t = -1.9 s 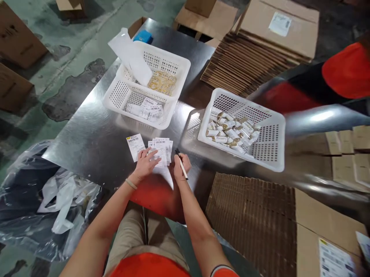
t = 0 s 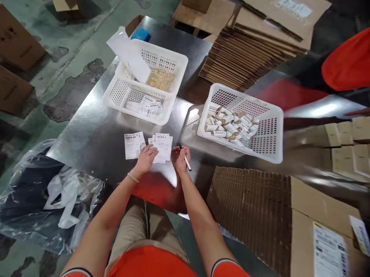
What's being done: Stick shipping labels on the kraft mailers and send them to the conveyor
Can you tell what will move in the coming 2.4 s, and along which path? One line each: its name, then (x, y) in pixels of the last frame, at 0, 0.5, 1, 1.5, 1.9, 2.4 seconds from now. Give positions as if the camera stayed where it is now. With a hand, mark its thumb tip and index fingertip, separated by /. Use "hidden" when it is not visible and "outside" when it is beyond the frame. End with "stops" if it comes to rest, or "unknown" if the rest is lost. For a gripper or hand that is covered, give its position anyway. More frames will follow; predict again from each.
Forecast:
white pen with black tip: (187, 161) (191, 164) (186, 165) (178, 161) (175, 162) (174, 161)
right hand: (183, 148)/(179, 148) (186, 150)/(182, 155) (181, 150)/(178, 153) (169, 151)/(170, 161) (168, 153)/(169, 162) (166, 152)/(168, 162)

